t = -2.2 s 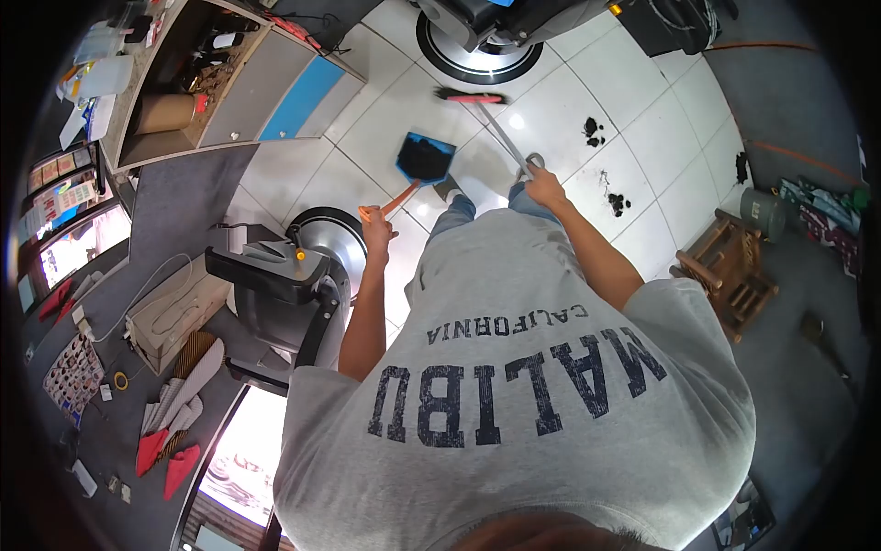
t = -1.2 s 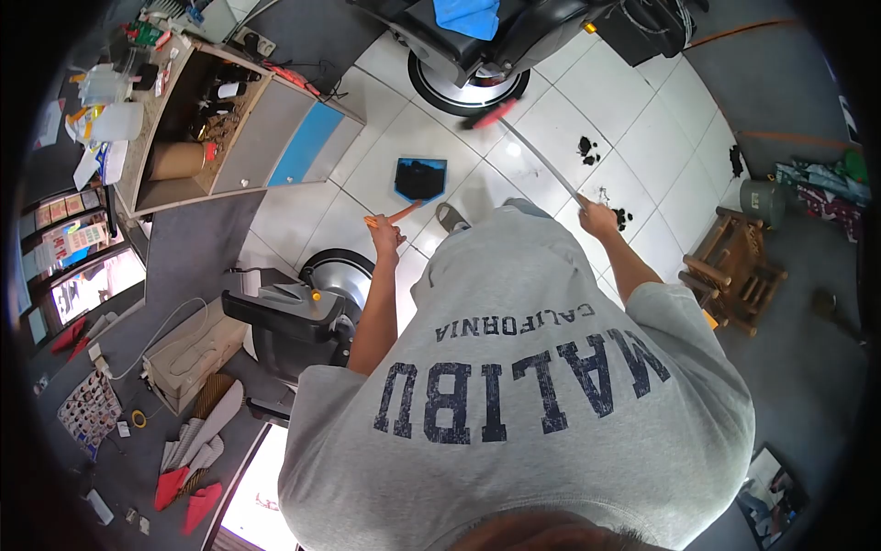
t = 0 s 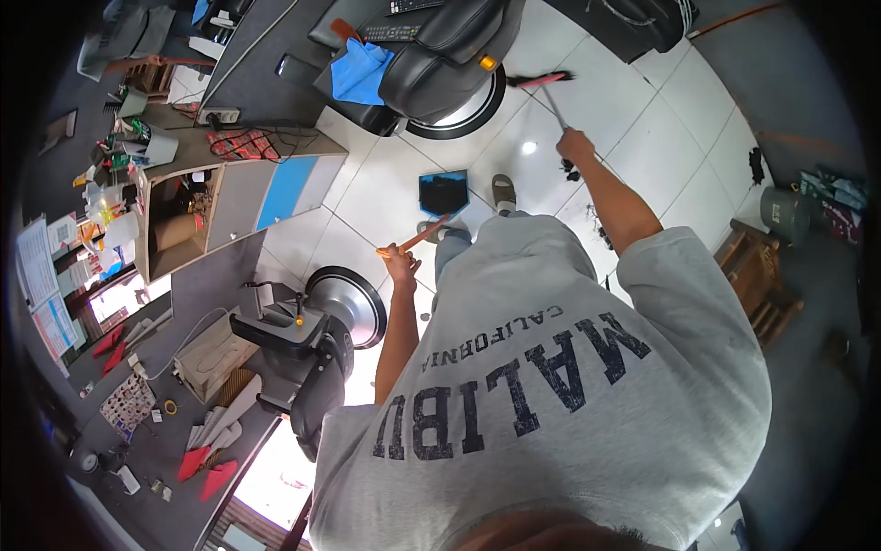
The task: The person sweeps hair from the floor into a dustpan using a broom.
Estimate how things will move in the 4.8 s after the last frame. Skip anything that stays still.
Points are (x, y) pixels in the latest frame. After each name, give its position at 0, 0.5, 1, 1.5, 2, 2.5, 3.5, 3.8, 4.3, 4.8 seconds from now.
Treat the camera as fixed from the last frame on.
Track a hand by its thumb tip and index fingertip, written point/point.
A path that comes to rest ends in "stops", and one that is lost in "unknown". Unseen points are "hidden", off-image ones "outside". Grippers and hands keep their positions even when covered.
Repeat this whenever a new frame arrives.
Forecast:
red broom with gray handle: (549, 96) (552, 128) (575, 125) (542, 103) (499, 155) (565, 108) (482, 189) (428, 199) (427, 237) (288, 247)
blue dustpan with orange handle: (443, 194) (439, 189) (433, 191) (438, 194) (438, 193) (437, 199) (389, 237) (368, 256) (344, 278) (331, 279)
left hand: (395, 245)/(398, 244) (403, 242)/(405, 239) (397, 243)/(397, 242) (400, 244)/(402, 241) (406, 250)/(406, 247) (400, 242)/(402, 241) (365, 279)/(367, 274) (353, 292)/(354, 288) (343, 310)/(344, 306) (328, 330)/(332, 330)
right hand: (564, 147)/(566, 143) (608, 198)/(608, 187) (568, 170)/(571, 174) (563, 151)/(562, 144) (564, 198)/(562, 183) (579, 155)/(581, 152) (515, 238)/(521, 229) (476, 249)/(480, 234) (474, 264)/(479, 251) (331, 237)/(329, 234)

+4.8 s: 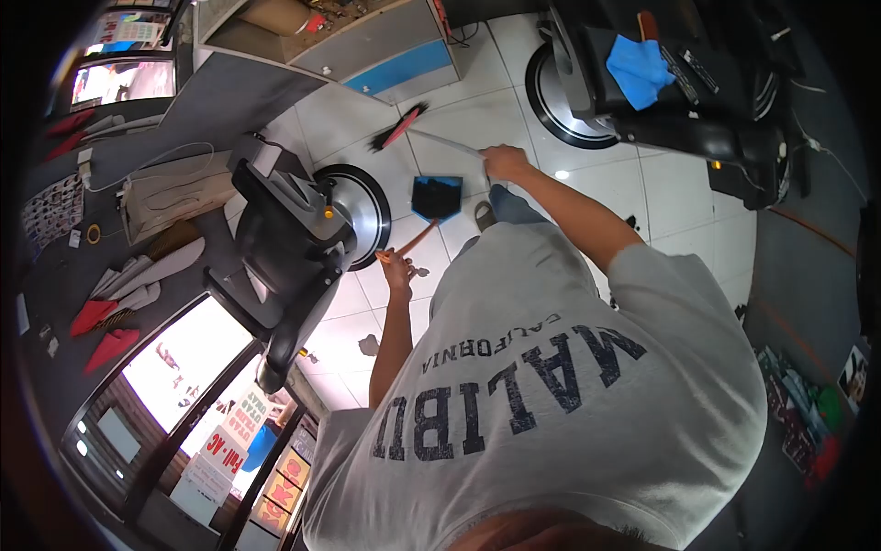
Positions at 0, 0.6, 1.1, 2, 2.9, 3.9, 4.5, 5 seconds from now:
red broom with gray handle: (423, 134) (488, 79) (500, 27) (544, 143) (547, 145) (555, 214) (624, 276) (538, 358)
blue dustpan with orange handle: (436, 198) (414, 169) (428, 134) (438, 151) (443, 138) (454, 197) (548, 214) (615, 235)
left hand: (395, 251)/(399, 253) (390, 225)/(390, 224) (383, 204)/(384, 203) (393, 190)/(399, 197) (392, 186)/(394, 189) (397, 210)/(402, 217) (488, 208)/(487, 214) (578, 201)/(573, 191)
right hand: (492, 164)/(483, 156) (564, 139)/(558, 127) (536, 74)/(533, 69) (593, 217)/(595, 209) (587, 262)/(589, 244) (585, 308)/(583, 291) (615, 365)/(621, 352) (478, 374)/(474, 377)

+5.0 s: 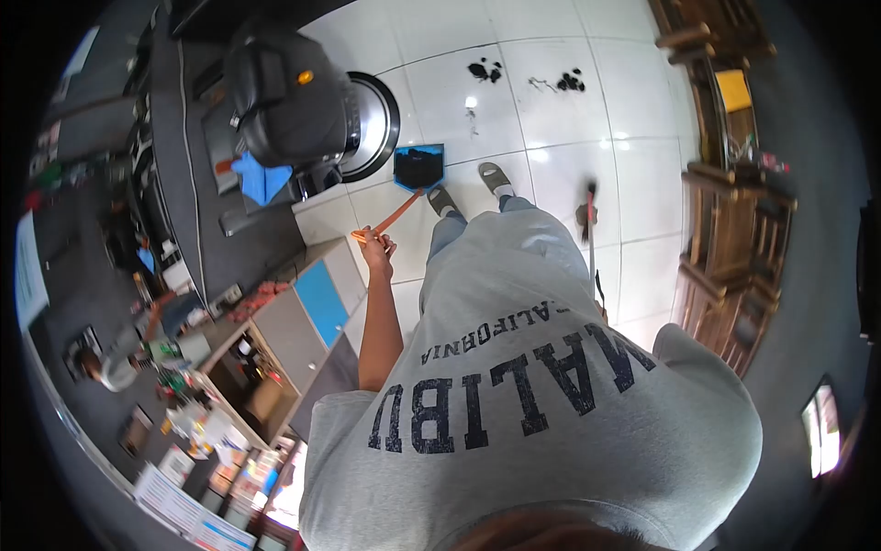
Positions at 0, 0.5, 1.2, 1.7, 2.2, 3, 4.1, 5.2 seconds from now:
red broom with gray handle: (591, 229) (525, 246) (471, 141) (487, 115) (482, 56) (512, 85) (520, 89) (455, 78)
blue dustpan with orange handle: (418, 167) (408, 165) (393, 176) (419, 161) (454, 142) (461, 141) (463, 128) (455, 134)
left hand: (374, 230)/(371, 226) (349, 198)/(348, 191) (348, 206)/(349, 201) (379, 206)/(377, 202) (412, 198)/(408, 196) (425, 184)/(419, 184) (433, 154)/(432, 153) (434, 175)/(434, 177)
right hand: (581, 308)/(587, 310) (520, 238)/(521, 241) (491, 191)/(490, 197) (520, 142)/(524, 147) (519, 81)/(521, 86) (559, 121)/(551, 114) (560, 136)/(556, 123) (519, 115)/(517, 109)

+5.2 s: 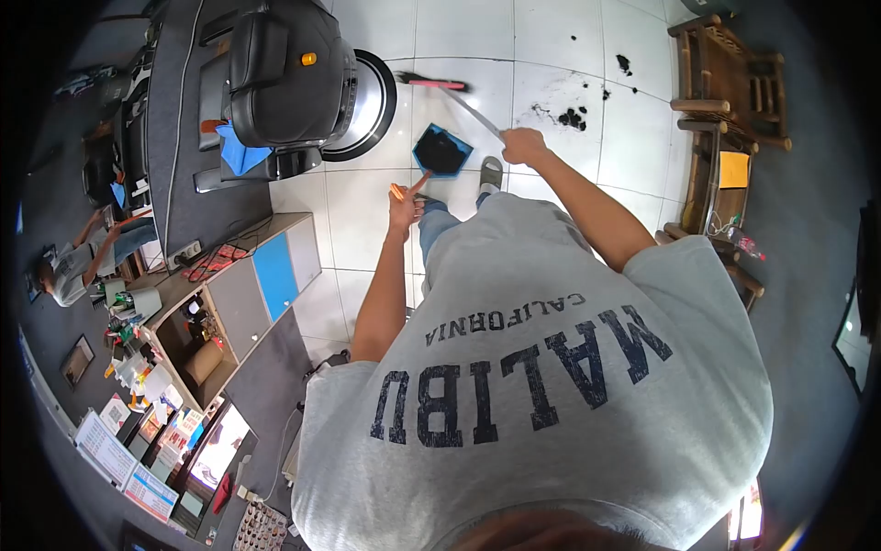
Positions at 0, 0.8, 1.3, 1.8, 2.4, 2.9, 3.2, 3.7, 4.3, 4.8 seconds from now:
red broom with gray handle: (457, 98) (506, 136) (554, 126) (557, 189) (458, 285) (488, 157) (534, 127) (546, 115) (568, 111) (590, 115)
blue dustpan with orange handle: (440, 153) (421, 169) (422, 152) (458, 116) (434, 95) (423, 95) (426, 96) (450, 93) (496, 90) (503, 92)
left hand: (409, 189)/(409, 190) (381, 221)/(378, 216) (384, 193)/(381, 188) (387, 138)/(384, 137) (378, 91)/(380, 87) (363, 95)/(366, 88) (362, 95)/(365, 90) (400, 105)/(398, 100) (434, 97)/(431, 96) (454, 96)/(448, 103)
right hand: (509, 151)/(509, 145) (599, 200)/(584, 182) (632, 196)/(623, 179) (543, 309)/(549, 310) (447, 285)/(445, 288) (526, 150)/(529, 156) (544, 157)/(549, 164) (564, 172)/(564, 174) (591, 201)/(592, 183) (584, 185)/(585, 178)

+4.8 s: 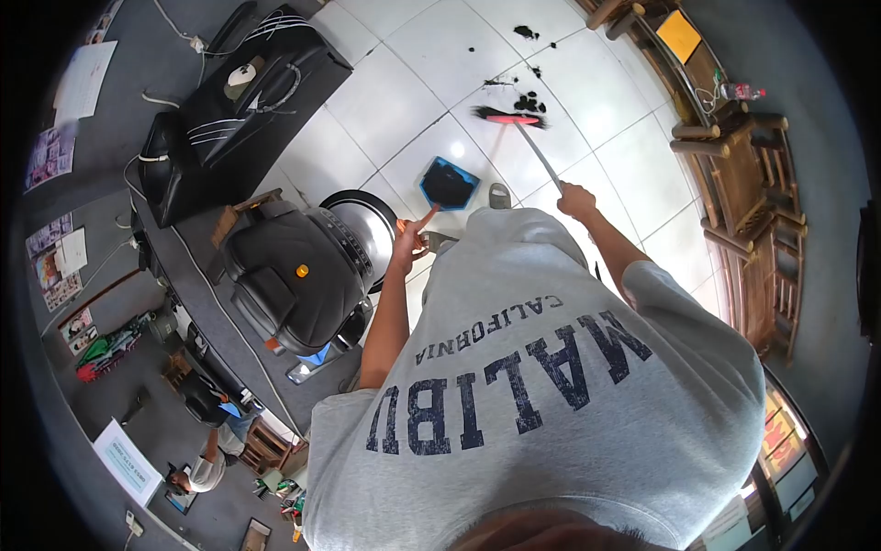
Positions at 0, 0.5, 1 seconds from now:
red broom with gray handle: (526, 136) (527, 168) (530, 163)
blue dustpan with orange handle: (447, 185) (439, 187) (442, 145)
left hand: (416, 222)/(417, 227) (418, 216)/(420, 225) (425, 190)/(418, 189)
right hand: (565, 201)/(563, 192) (571, 236)/(569, 220) (568, 231)/(567, 215)

